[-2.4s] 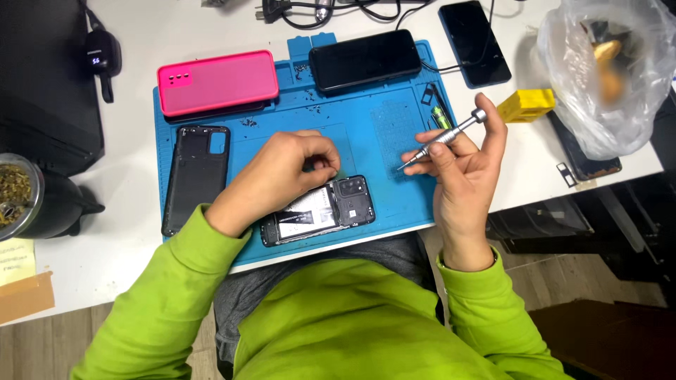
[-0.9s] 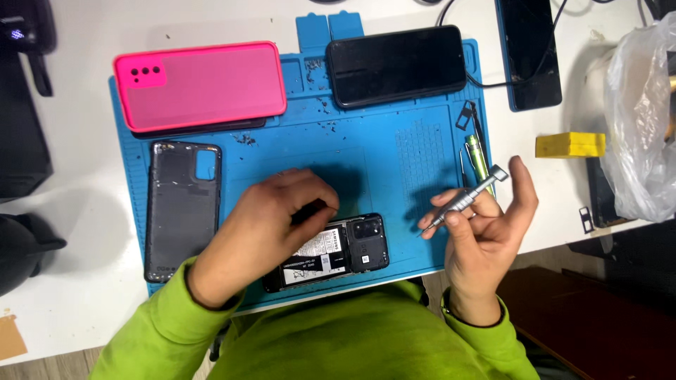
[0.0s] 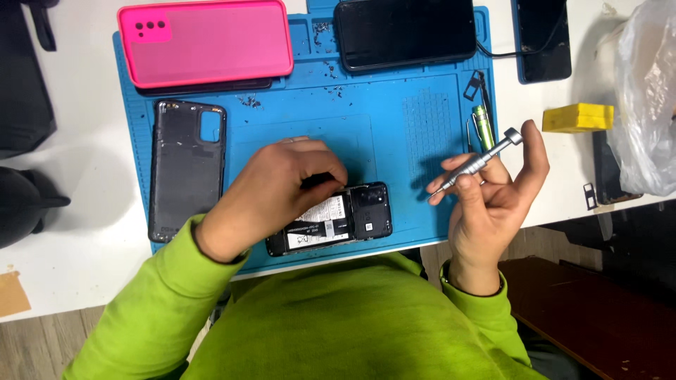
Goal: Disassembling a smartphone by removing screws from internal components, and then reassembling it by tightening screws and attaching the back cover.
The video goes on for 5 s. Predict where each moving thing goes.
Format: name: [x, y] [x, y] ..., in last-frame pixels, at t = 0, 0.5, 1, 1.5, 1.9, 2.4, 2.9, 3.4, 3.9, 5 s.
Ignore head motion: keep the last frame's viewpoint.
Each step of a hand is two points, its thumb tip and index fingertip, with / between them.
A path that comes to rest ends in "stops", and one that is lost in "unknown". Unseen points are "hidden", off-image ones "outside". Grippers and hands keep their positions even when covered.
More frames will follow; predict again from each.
silver precision screwdriver: [474, 165] [473, 166] [476, 171] [477, 171] [478, 172] [480, 172] [481, 175] [482, 175] [481, 174] [489, 175]
left hand: [346, 187]/[344, 187] [375, 183]/[373, 194] [375, 179]/[369, 193] [385, 182]/[375, 192] [385, 184]/[382, 194] [382, 191]/[372, 201] [378, 190]/[368, 203] [383, 192]/[369, 205] [371, 195]/[371, 205] [388, 175]/[393, 183]
right hand: [465, 174]/[532, 130] [463, 176]/[528, 129] [463, 181]/[527, 130] [463, 180]/[525, 131] [466, 181]/[528, 132] [469, 182]/[532, 133] [468, 185]/[531, 134] [469, 184]/[532, 135] [468, 184]/[533, 135] [477, 183]/[542, 133]

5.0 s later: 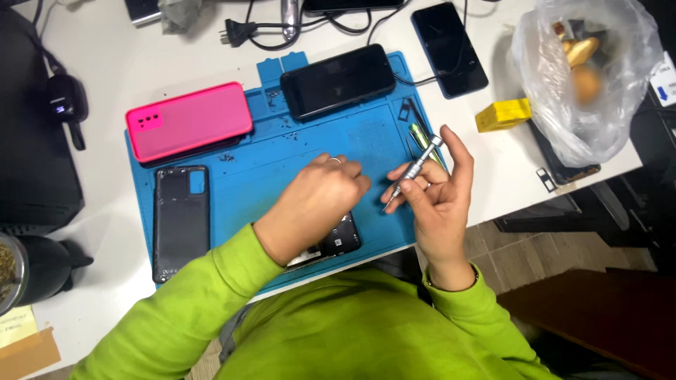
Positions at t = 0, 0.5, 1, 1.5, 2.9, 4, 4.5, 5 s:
left hand: [345, 192]/[350, 197] [357, 186]/[351, 186] [348, 202]/[347, 205] [350, 206]/[348, 208] [344, 215]/[347, 212] [346, 217]/[346, 219] [348, 253]/[349, 217] [348, 252]/[350, 213]

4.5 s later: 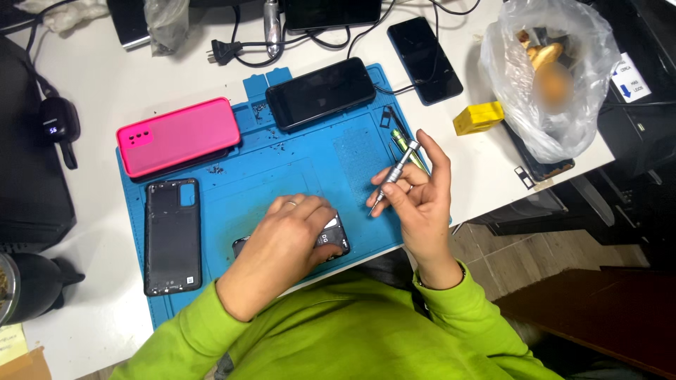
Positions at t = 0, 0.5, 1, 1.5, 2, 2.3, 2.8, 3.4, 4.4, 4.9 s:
left hand: [333, 256]/[333, 221] [334, 256]/[334, 217] [337, 256]/[335, 210] [328, 207]/[327, 206] [335, 211]/[330, 214] [332, 217]/[331, 218] [331, 220]/[335, 218] [337, 232]/[331, 231] [331, 231]/[335, 218] [333, 233]/[328, 231]

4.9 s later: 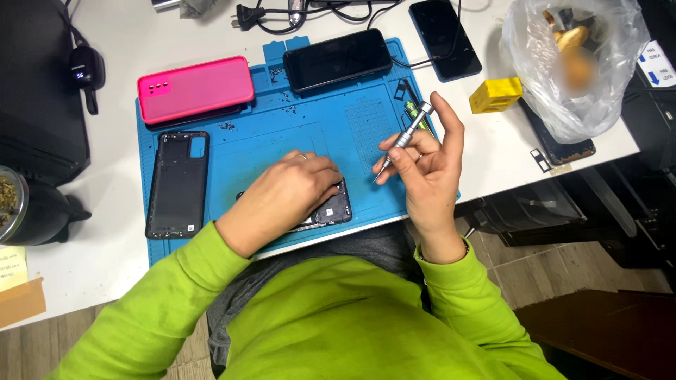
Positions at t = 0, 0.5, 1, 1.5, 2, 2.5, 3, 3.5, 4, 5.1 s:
left hand: [338, 191]/[333, 190] [338, 192]/[333, 188] [338, 191]/[334, 188] [332, 200]/[340, 173] [313, 169]/[315, 159] [344, 203]/[337, 204] [350, 206]/[350, 212] [333, 179]/[332, 180] [307, 195]/[303, 191] [329, 175]/[322, 177]

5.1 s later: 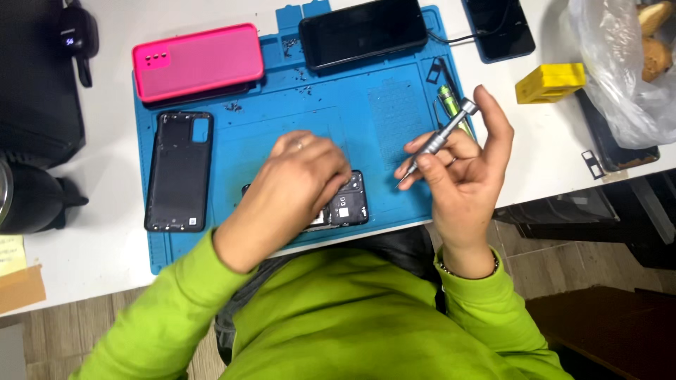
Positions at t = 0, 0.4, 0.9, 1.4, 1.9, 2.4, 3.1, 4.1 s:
left hand: [350, 176]/[341, 178] [362, 166]/[359, 167] [362, 170]/[358, 173] [362, 178]/[366, 171] [360, 180]/[357, 177] [359, 184]/[360, 176] [359, 184]/[361, 178] [352, 186]/[358, 181]

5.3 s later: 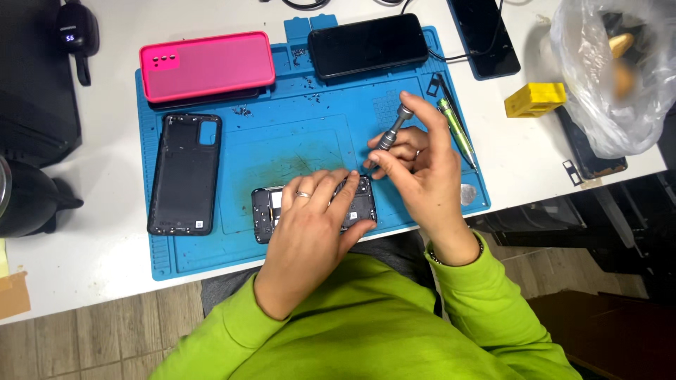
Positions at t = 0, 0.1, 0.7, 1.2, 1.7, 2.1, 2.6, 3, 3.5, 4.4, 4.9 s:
silver precision screwdriver: [388, 138] [389, 138] [389, 139] [387, 144] [380, 144] [380, 149] [383, 152] [385, 145] [422, 127] [399, 153] hidden
opened black smartphone with exposed battery: [314, 208] [313, 208] [313, 208] [313, 209] [315, 210] [313, 210] [315, 214] [313, 212] [316, 209] [311, 95] [343, 166]
left hand: [375, 224]/[356, 174] [374, 225]/[356, 175] [374, 224]/[355, 175] [374, 225]/[355, 174] [375, 224]/[357, 175] [372, 225]/[357, 180] [373, 228]/[358, 182] [374, 228]/[353, 179] [346, 240]/[344, 174] [329, 144]/[303, 36] [327, 219]/[291, 94]
right hand: [371, 155]/[402, 100] [373, 154]/[404, 100] [374, 156]/[405, 101] [381, 152]/[400, 105] [380, 155]/[387, 108] [382, 158]/[389, 112] [379, 158]/[391, 113] [369, 157]/[394, 111] [398, 134]/[440, 58] [410, 133]/[425, 92] [343, 236]/[348, 125]

